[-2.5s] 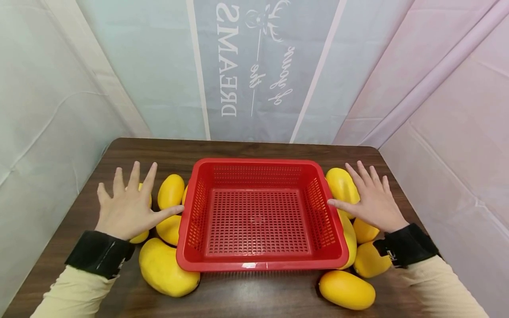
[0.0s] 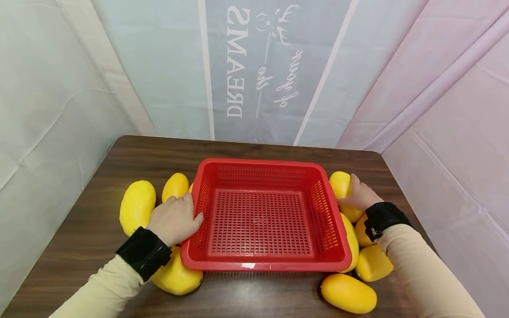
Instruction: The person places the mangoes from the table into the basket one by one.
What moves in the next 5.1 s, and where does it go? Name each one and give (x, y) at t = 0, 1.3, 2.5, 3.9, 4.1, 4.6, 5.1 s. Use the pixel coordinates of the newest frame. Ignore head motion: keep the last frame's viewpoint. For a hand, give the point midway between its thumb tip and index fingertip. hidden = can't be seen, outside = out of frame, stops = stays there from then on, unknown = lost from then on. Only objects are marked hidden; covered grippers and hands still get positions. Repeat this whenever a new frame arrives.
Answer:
large curved yellow mango: (345, 193) (351, 178) (319, 168) (278, 186) (274, 188) (263, 190) (252, 191)
right hand: (350, 188) (359, 170) (325, 159) (280, 180) (276, 182) (265, 185) (254, 186)

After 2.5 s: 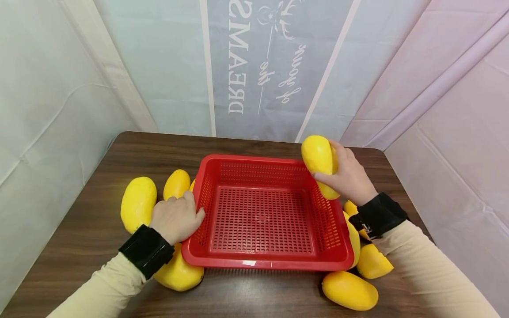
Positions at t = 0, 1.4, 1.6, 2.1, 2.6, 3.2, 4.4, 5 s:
large curved yellow mango: (321, 166) (278, 184) (274, 185) (264, 188) (253, 189) (242, 187) (236, 189) (235, 189)
right hand: (327, 156) (281, 178) (277, 180) (266, 183) (255, 183) (243, 181) (236, 188) (237, 189)

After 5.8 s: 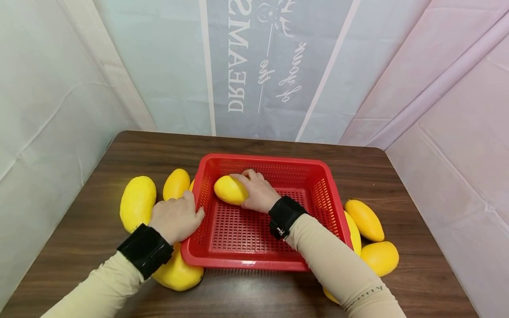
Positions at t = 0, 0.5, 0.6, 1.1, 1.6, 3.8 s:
right hand: (238, 191) (238, 189) (238, 186) (251, 188) (268, 186) (354, 192)

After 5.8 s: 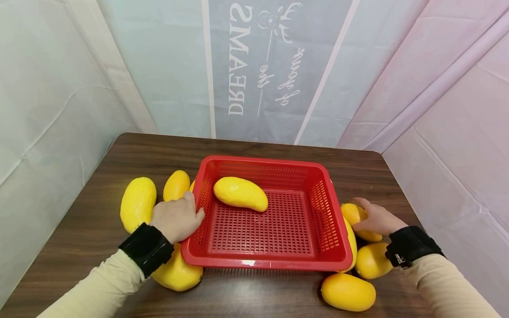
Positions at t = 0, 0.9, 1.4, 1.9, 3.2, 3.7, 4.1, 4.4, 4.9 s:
small orange-yellow mango: (360, 221) (360, 220) (360, 211) (362, 195) (332, 185) (315, 190) (302, 194) (294, 198) (280, 200)
right hand: (359, 216) (357, 216) (360, 207) (361, 191) (331, 180) (314, 186) (299, 193) (290, 196) (277, 198)

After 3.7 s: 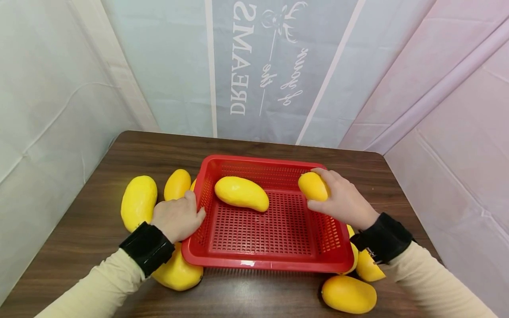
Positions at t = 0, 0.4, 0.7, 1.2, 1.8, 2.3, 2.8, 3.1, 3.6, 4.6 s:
small orange-yellow mango: (317, 191) (304, 195) (295, 198) (282, 200) (280, 194) (279, 190) (276, 189) (276, 190) stops
right hand: (316, 187) (301, 193) (292, 197) (279, 198) (277, 192) (277, 187) (275, 188) (275, 189) (275, 190) (273, 193)

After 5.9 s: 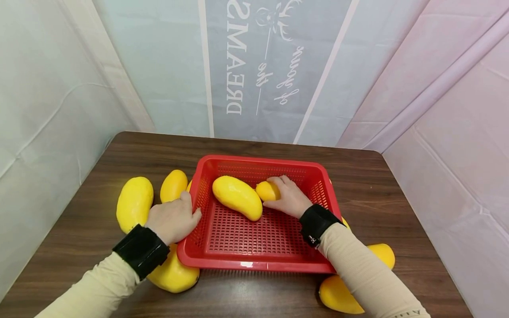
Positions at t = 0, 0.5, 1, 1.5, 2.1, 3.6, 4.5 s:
right hand: (269, 193) (269, 192) (272, 185) (281, 174) (307, 157) (336, 174) (331, 183)

